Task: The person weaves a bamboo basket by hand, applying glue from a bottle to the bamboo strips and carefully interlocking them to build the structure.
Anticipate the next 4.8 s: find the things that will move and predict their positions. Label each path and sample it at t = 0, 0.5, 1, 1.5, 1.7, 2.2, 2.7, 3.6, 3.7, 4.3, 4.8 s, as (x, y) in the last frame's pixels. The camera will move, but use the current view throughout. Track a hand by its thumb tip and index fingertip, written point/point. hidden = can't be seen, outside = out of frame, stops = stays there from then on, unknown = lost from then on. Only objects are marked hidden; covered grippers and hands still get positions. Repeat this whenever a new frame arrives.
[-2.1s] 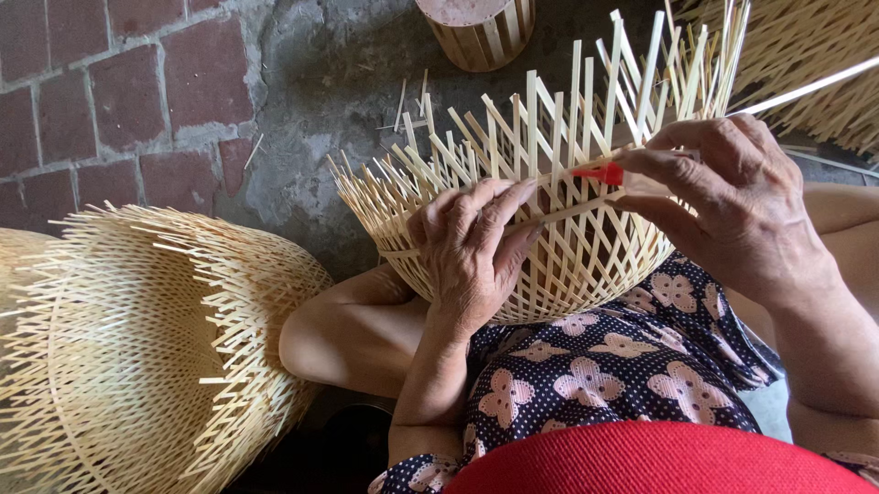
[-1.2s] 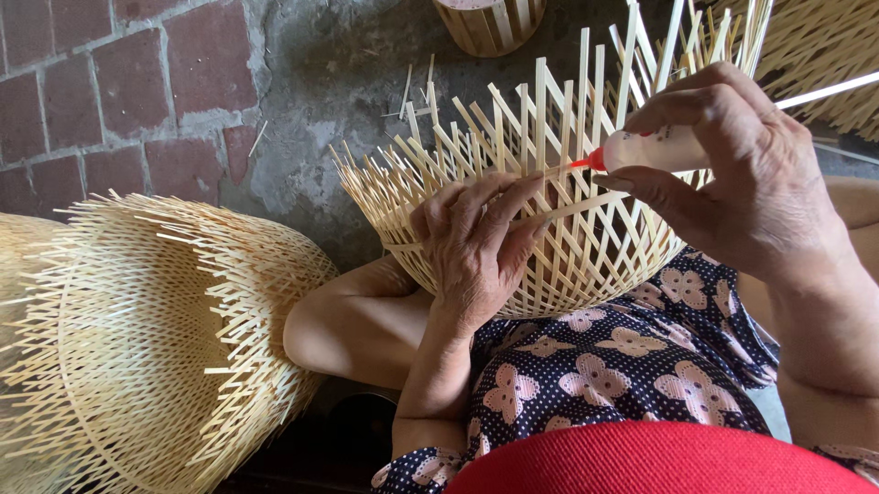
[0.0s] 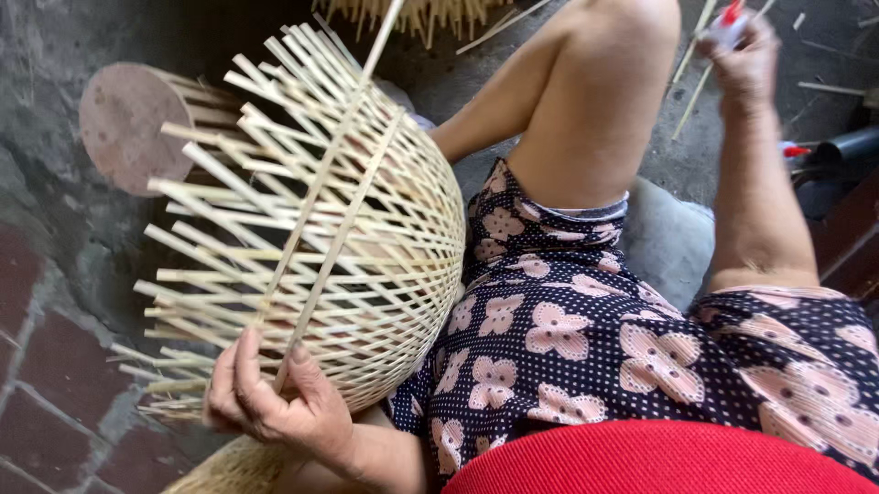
unfinished open-weave bamboo basket: (330, 247) (349, 242) (325, 277) (318, 280) (312, 285) (316, 285) (306, 294) (312, 289) (309, 289) (295, 297) (288, 299)
long bamboo weaving strip: (336, 144) (394, 76) (348, 127) (325, 132) (331, 147) (334, 141) (308, 154) (293, 119) (300, 117) (268, 145) (256, 154)
left hand: (301, 340)/(252, 328) (316, 304)/(282, 292) (323, 311)/(277, 298) (318, 309)/(273, 294) (317, 310)/(271, 295) (318, 305)/(271, 295) (316, 305)/(265, 294) (319, 298)/(267, 292) (321, 295)/(267, 289) (320, 283)/(262, 286) (308, 289)/(246, 295)
right hand: (696, 20)/(715, 5) (644, 40)/(670, 22) (452, 127)/(434, 97) (328, 165)/(331, 167) (330, 216)/(314, 211) (266, 235)/(263, 208) (317, 220)/(315, 215) (292, 223)/(282, 219) (286, 228)/(271, 223) (244, 264)/(228, 238) (228, 271)/(220, 244)

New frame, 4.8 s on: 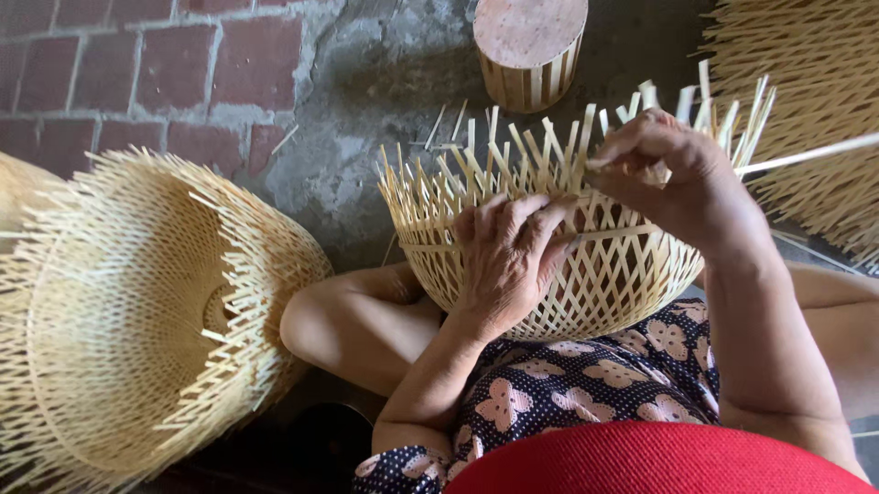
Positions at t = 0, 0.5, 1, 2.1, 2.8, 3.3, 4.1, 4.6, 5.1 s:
unfinished open-weave bamboo basket: (570, 231) (569, 227) (572, 226) (555, 226) (565, 229) (577, 235) (598, 221) (615, 210) (609, 211)
long bamboo weaving strip: (749, 169) (739, 169) (721, 167) (688, 166) (687, 172) (758, 169) (714, 166) (738, 161) (738, 161)
left hand: (577, 241)/(569, 200) (580, 242)/(571, 198) (587, 246)/(556, 204) (570, 241)/(529, 197) (544, 236)/(483, 201) (408, 215)/(403, 205) (502, 226)/(478, 205) (589, 231)/(565, 168) (583, 219)/(563, 162)
right hand: (585, 179)/(592, 163) (575, 169)/(581, 165) (563, 185)/(564, 154) (567, 216)/(588, 157) (700, 224)/(702, 200) (746, 162)/(706, 150) (775, 162)/(739, 161) (688, 234)/(700, 218) (600, 238)/(587, 219)

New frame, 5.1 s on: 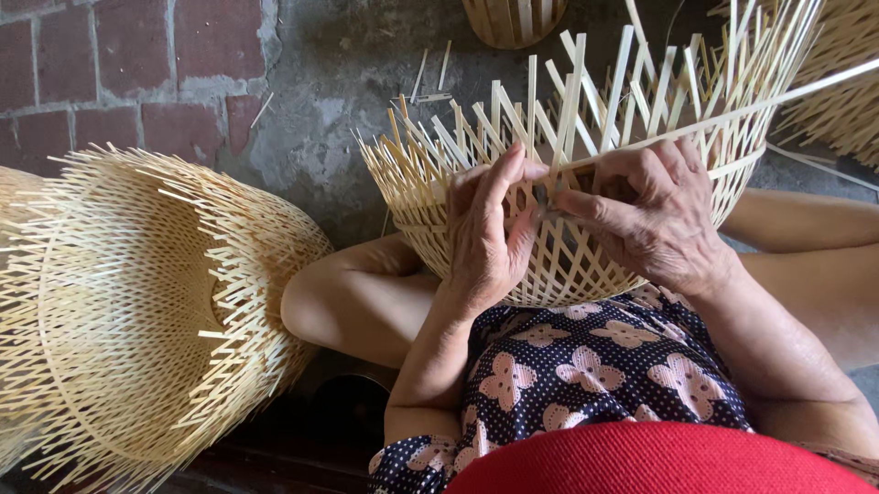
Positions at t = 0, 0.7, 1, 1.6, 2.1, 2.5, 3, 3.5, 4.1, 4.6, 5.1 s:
unfinished open-weave bamboo basket: (577, 189) (568, 194) (572, 193) (556, 195) (572, 197) (558, 194) (564, 196) (570, 195) (572, 194) (579, 193) (585, 191)
long bamboo weaving strip: (721, 119) (726, 130) (736, 146) (725, 119) (761, 107) (689, 145) (833, 78) (750, 114) (744, 115) (750, 112) (777, 114)
left hand: (549, 200)/(512, 147) (538, 196)/(520, 150) (539, 200)/(532, 161) (539, 197)/(551, 168) (534, 201)/(553, 172) (534, 201)/(546, 170) (534, 202)/(541, 173) (527, 200)/(538, 165) (525, 201)/(537, 165) (527, 199)/(539, 165) (566, 210)/(556, 160)
right hand: (574, 215)/(554, 199) (664, 159)/(672, 140) (585, 158)/(596, 119) (649, 187)/(656, 169) (610, 152)/(622, 132) (657, 159)/(661, 157) (638, 146)/(662, 134) (622, 224)/(651, 150) (625, 230)/(643, 148) (658, 205)/(674, 170) (706, 135)/(700, 146)

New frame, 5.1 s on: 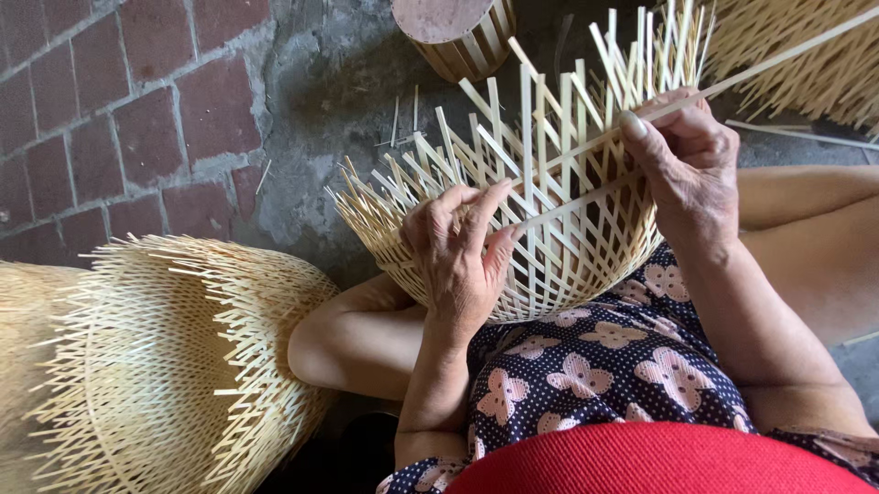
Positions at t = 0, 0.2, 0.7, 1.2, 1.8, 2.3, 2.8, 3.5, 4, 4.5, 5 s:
unfinished open-weave bamboo basket: (536, 203) (536, 198) (539, 210) (533, 207) (529, 201) (526, 209) (517, 205) (518, 202) (519, 207) (518, 200) (519, 197)
long bamboo weaving strip: (694, 97) (703, 112) (708, 96) (687, 93) (707, 58) (706, 100) (696, 89) (683, 93) (688, 91) (663, 97) (648, 103)
left hand: (523, 224)/(498, 182) (520, 217)/(502, 181) (513, 217)/(501, 189) (513, 217)/(500, 186) (527, 218)/(499, 186) (530, 221)/(499, 188) (527, 211)/(495, 182) (528, 211)/(494, 180) (525, 213)/(478, 188) stops
right hand: (637, 127)/(635, 138) (629, 137)/(631, 146) (558, 154)/(560, 124) (615, 159)/(622, 140) (610, 125)/(630, 129) (548, 151)/(546, 121) (540, 160)/(543, 124) (534, 151)/(550, 139) (512, 176)/(506, 133) (485, 170)/(490, 149) (475, 166)/(481, 140)

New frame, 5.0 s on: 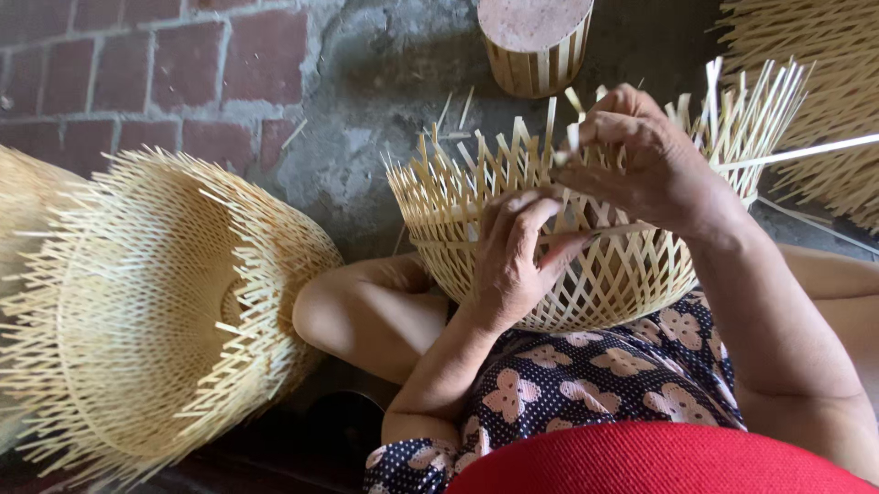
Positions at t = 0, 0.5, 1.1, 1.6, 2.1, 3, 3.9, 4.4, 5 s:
unfinished open-weave bamboo basket: (584, 217) (531, 226) (536, 219) (581, 215) (595, 199) (618, 206) (597, 210) (624, 211) (623, 220)
long bamboo weaving strip: (735, 165) (632, 178) (642, 163) (708, 158) (721, 141) (769, 142) (780, 143) (794, 154) (805, 176)
left hand: (589, 239)/(552, 200) (513, 221)/(484, 203) (512, 217)/(481, 174) (534, 212)/(504, 178) (562, 236)/(509, 173) (536, 234)/(480, 165) (415, 200)/(411, 181) (620, 244)/(582, 171) (619, 242)/(600, 189)
right hand: (551, 177)/(563, 156) (527, 243)/(535, 213) (574, 244)/(583, 227) (694, 215)/(713, 208) (641, 221)/(662, 197) (782, 190)/(774, 131) (809, 139)/(763, 116) (830, 146)/(790, 116) (653, 196)/(671, 154)

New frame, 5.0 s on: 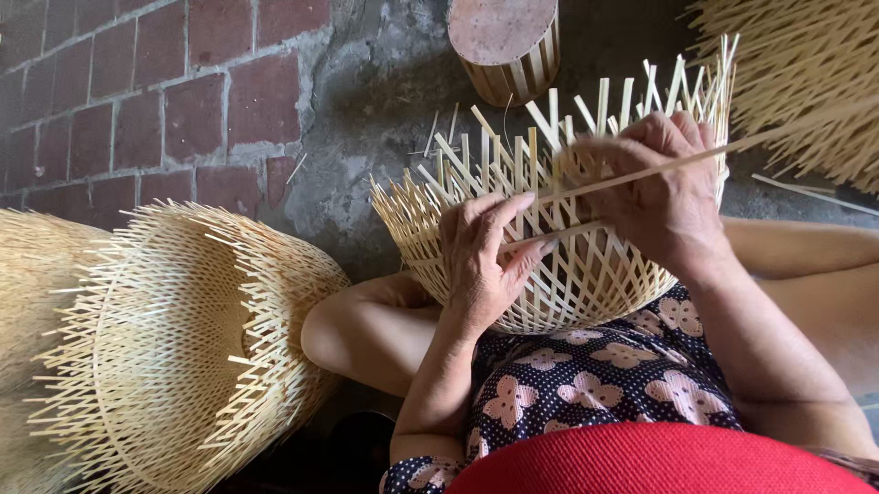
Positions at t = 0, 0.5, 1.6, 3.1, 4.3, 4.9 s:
long bamboo weaving strip: (707, 154) (695, 154) (701, 124) (751, 123) (753, 123) (734, 127)
right hand: (586, 190)/(590, 151) (565, 179)/(588, 127) (650, 181)/(653, 171) (657, 152)/(670, 123) (601, 174)/(603, 147) (583, 170)/(586, 141)

